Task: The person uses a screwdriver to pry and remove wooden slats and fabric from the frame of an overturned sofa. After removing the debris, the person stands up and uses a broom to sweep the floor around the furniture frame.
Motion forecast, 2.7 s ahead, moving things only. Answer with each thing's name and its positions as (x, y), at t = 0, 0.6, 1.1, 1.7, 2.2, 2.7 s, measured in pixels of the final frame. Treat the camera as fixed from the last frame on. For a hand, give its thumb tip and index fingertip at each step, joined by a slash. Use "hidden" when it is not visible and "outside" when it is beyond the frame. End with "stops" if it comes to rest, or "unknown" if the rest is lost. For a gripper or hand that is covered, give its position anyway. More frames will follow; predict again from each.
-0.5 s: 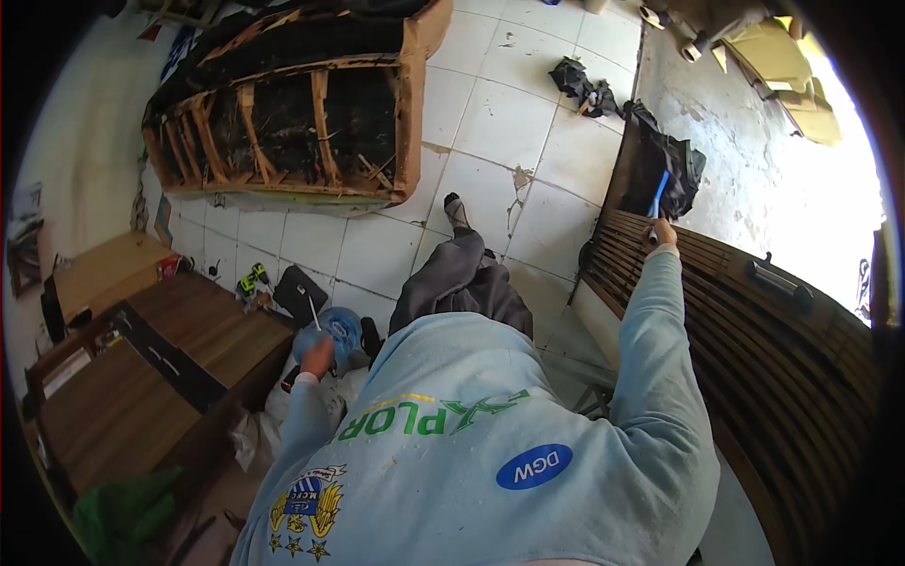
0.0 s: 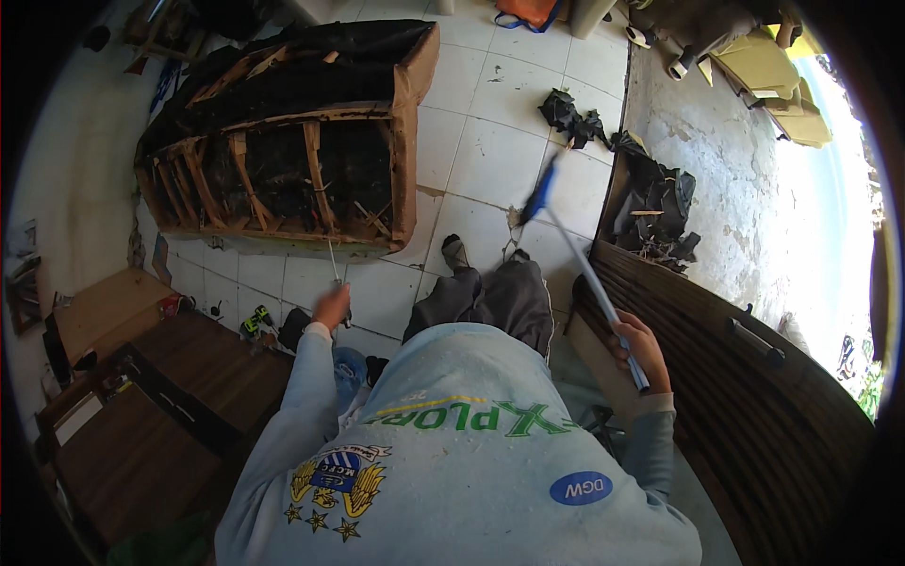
blue broom with long handle: (573, 249) (595, 153) (627, 202) (616, 236) (518, 302) (587, 265)
long screwdriver: (337, 275) (361, 289) (372, 251) (310, 274) (349, 259) (329, 297)
left hand: (346, 286)/(345, 305) (374, 307)/(369, 327) (380, 263)/(374, 284) (319, 285)/(317, 304) (355, 272)/(350, 289) (338, 303)/(332, 318)
right hand: (614, 318)/(607, 308) (615, 176)/(614, 179) (635, 253)/(637, 246) (604, 283)/(610, 275) (557, 364)/(556, 350) (581, 353)/(590, 335)

